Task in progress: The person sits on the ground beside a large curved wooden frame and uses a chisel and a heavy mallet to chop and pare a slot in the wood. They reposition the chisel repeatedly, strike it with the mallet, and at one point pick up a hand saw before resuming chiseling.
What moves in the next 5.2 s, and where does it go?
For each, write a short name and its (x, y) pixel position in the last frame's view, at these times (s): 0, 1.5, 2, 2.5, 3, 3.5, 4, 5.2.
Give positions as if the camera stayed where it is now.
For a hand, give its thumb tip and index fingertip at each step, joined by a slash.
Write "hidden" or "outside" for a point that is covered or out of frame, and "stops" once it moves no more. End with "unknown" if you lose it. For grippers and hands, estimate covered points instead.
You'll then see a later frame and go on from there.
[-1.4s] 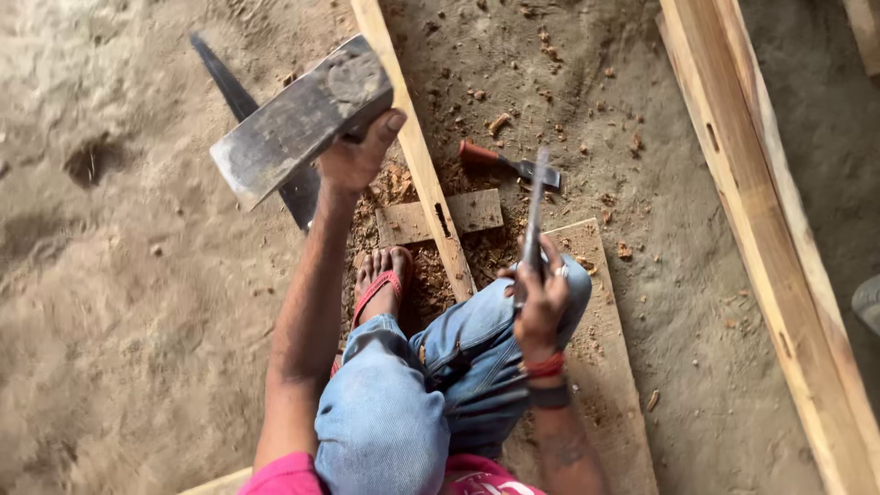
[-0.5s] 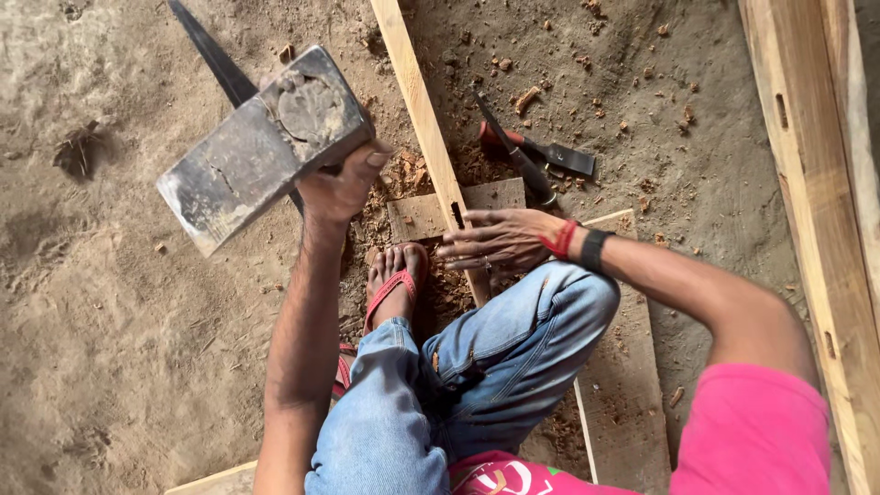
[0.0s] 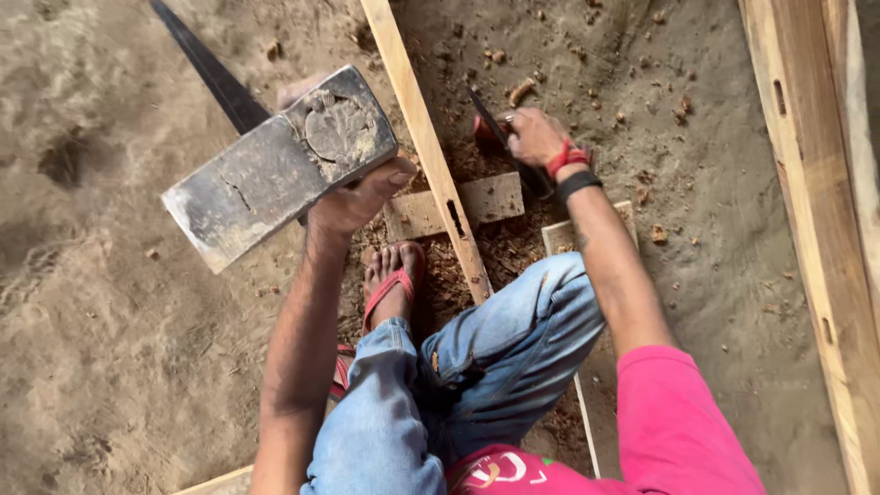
steel adze with wooden handle (used as mallet): (280, 168) (299, 167) (280, 170) (280, 179) (288, 178) (291, 176) (299, 171) (305, 181)
wide chisel with red handle: (492, 133) (591, 88) (533, 201) (529, 208) (536, 212) (542, 214) (533, 219) (515, 198)
left hand: (382, 129)/(371, 136) (415, 177)/(376, 122) (369, 162)/(403, 166) (344, 169)/(405, 166) (399, 179)/(405, 182) (405, 179)/(409, 177) (414, 177)/(423, 176) (423, 189)/(433, 187)
right hand: (505, 129)/(492, 105) (567, 59)/(582, 60) (500, 199)/(521, 188) (508, 197)/(521, 194) (518, 198)/(530, 195) (531, 217)/(539, 210) (527, 213)/(535, 211) (512, 206)/(522, 197)

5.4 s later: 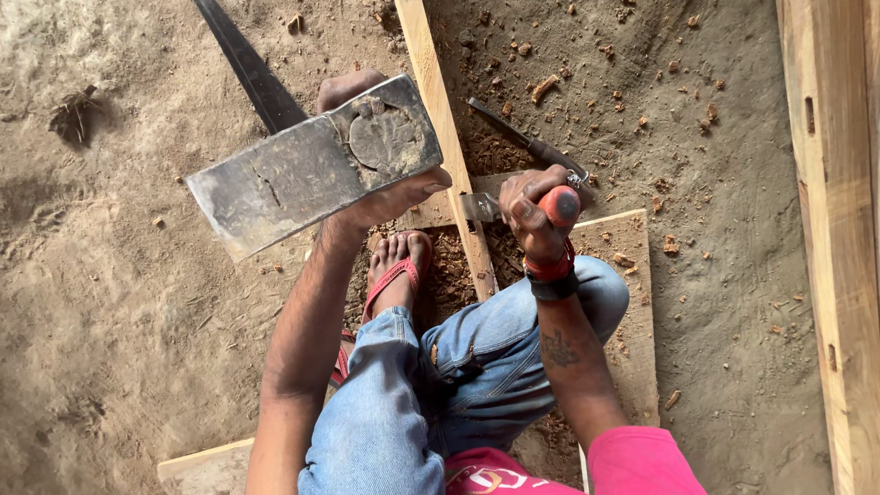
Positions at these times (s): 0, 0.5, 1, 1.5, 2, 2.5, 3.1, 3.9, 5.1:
steel adze with wooden handle (used as mallet): (315, 165) (310, 183) (319, 218) (447, 197) (448, 238) (458, 217) (438, 259) (392, 235) (342, 275)
wide chisel with red handle: (532, 206) (530, 211) (521, 216) hidden hidden hidden hidden (531, 185) (518, 204)
left hand: (431, 184)/(445, 178) (430, 200)/(439, 193) (424, 191)/(429, 158) (479, 249)/(472, 216) (463, 268)/(481, 246) (459, 246)/(444, 236) (498, 300)/(489, 228) (483, 261)/(476, 228) (447, 240)/(442, 222)
right hand: (519, 205)/(531, 197) (511, 211)/(525, 203) (491, 222)/(507, 210) (489, 234)/(493, 204) (484, 233)/(480, 185) (481, 247)/(493, 186) (468, 243)/(473, 201) (496, 205)/(502, 189) (482, 207)/(502, 204)

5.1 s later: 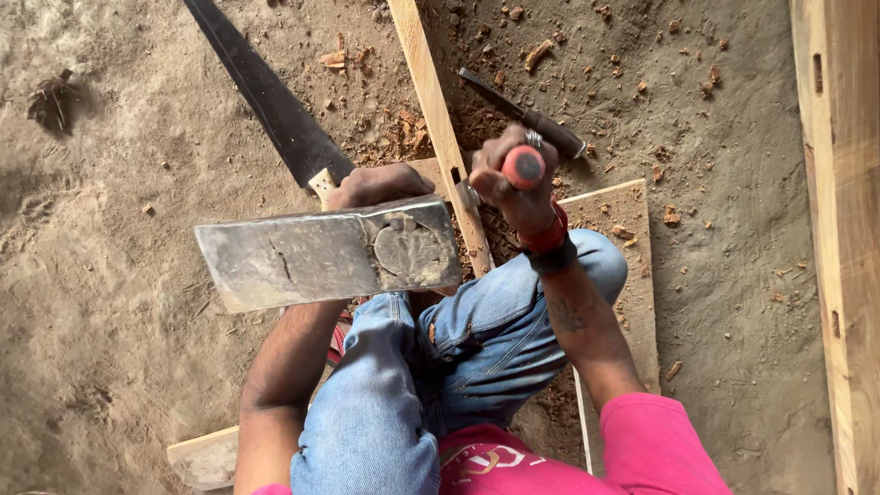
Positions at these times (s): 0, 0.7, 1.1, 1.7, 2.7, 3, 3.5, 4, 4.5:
steel adze with wooden handle (used as mallet): (330, 253) (415, 237) (445, 224) (425, 202) (421, 212) (373, 229) (300, 269) (299, 273) (422, 211)
wide chisel with red handle: (509, 173) hidden hidden hidden hidden (500, 141) (520, 179) (502, 191) hidden
left hand: (436, 214)/(431, 195) (474, 254)/(471, 214) (472, 237)/(464, 210) (485, 277)/(480, 235) (450, 256)/(434, 218) (480, 276)/(473, 213) (408, 215)/(393, 167) (413, 207)/(404, 170) (483, 259)/(477, 200)
right hand: (472, 178)/(493, 175) (493, 230)/(506, 184) (464, 232)/(476, 196) (460, 233)/(470, 207) (457, 228)/(466, 217) (483, 156)/(483, 155) (476, 175)/(503, 182) (453, 198)/(477, 195) (439, 206)/(467, 184)

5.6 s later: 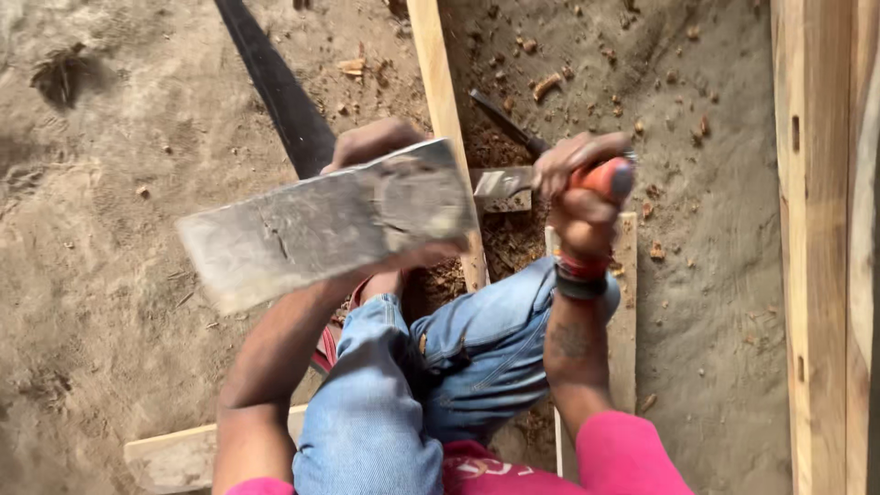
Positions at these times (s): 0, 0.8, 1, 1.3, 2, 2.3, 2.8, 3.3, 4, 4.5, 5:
steel adze with wooden handle (used as mallet): (330, 224) (347, 202) (369, 212) (384, 212) (389, 211) (387, 211) (318, 231) (309, 255) (354, 273) (374, 249) (356, 242)
wide chisel with red handle: (567, 180) (573, 192) (582, 192) (595, 169) (600, 180) (597, 179) (474, 224) (462, 232) hidden hidden hidden
left hand: (463, 207)/(432, 125) (481, 215)/(429, 131) (482, 220)/(436, 131) (486, 218)/(443, 129) (488, 216)/(451, 128) (488, 213)/(456, 125) (425, 212)/(375, 130) (423, 265)/(391, 172) (445, 295)/(436, 222) (454, 273)/(438, 211) (436, 300)/(423, 202)
right hand: (568, 196)/(576, 165) (577, 181)/(578, 185) (583, 182)/(584, 184) (596, 154)/(594, 162) (604, 163)/(601, 176) (590, 163)/(595, 168) (439, 245)/(458, 227) (424, 244)/(445, 234) (439, 256)/(449, 227) (436, 254)/(446, 232) (440, 251)/(448, 221)

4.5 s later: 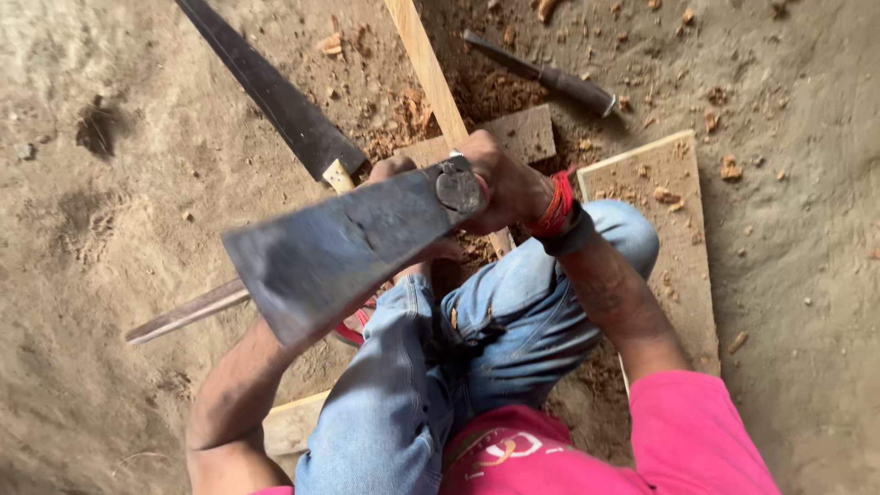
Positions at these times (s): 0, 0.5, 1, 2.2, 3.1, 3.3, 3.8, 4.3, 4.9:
steel adze with wooden handle (used as mallet): (351, 247) (329, 245) (277, 306) (359, 209) (225, 221) (238, 238) (262, 259) (308, 221) (306, 303)
wide chisel with red handle: hidden hidden (469, 183) hidden (429, 132) (429, 135) (436, 174) hidden hidden
left hand: (437, 258)/(419, 188) (427, 288)/(396, 184) (435, 287)/(414, 188) (452, 240)/(437, 154) (305, 167)/(248, 101) (313, 167)/(260, 104) (337, 186)/(298, 122) (412, 225)/(403, 161) (435, 227)/(439, 172)
right hand: (439, 229)/(445, 203) (436, 228)/(441, 193) (434, 222)/(442, 192) (436, 209)/(451, 182) (383, 172)/(411, 149) (386, 172)/(417, 152) (397, 197)/(422, 185) (425, 205)/(418, 181) (463, 223)/(449, 179)

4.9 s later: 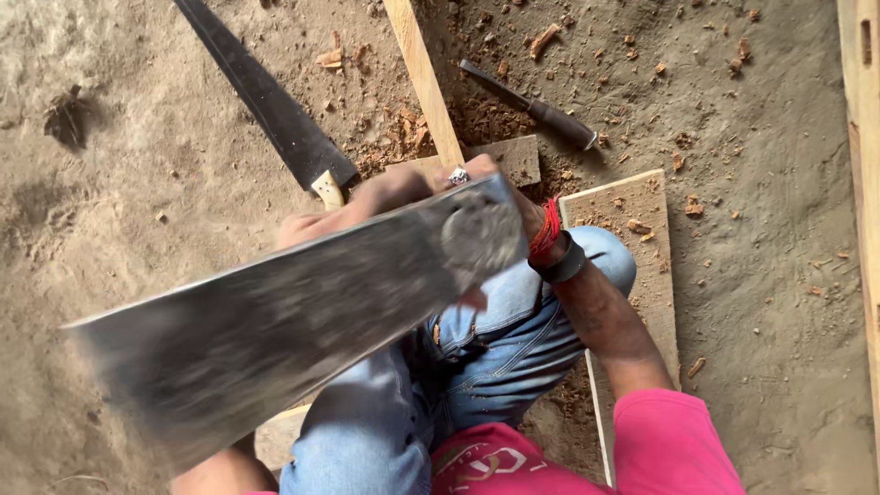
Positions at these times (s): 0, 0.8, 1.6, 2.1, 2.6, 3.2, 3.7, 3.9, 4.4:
steel adze with wooden handle (used as mallet): (303, 313) (342, 256) (253, 205) (247, 220) (267, 242) (330, 226) (333, 289) (400, 224) (283, 215)
wide chisel with red handle: hidden hidden (485, 151) (449, 160) (446, 187) hidden hidden hidden (483, 163)
left hand: (436, 244)/(443, 192) (454, 257)/(459, 207) (378, 211)/(358, 146) (352, 200)/(330, 142) (366, 203)/(338, 149) (454, 281)/(420, 201) (465, 284)/(443, 211) (474, 267)/(454, 198) (404, 205)/(367, 140)
right hand: (454, 242)/(443, 199) (468, 232)/(450, 196) (428, 161)/(449, 165) (404, 178)/(430, 178) (402, 202)/(430, 198) (450, 232)/(458, 210) (469, 242)/(457, 202) (453, 217)/(449, 192) (444, 173)/(463, 162)

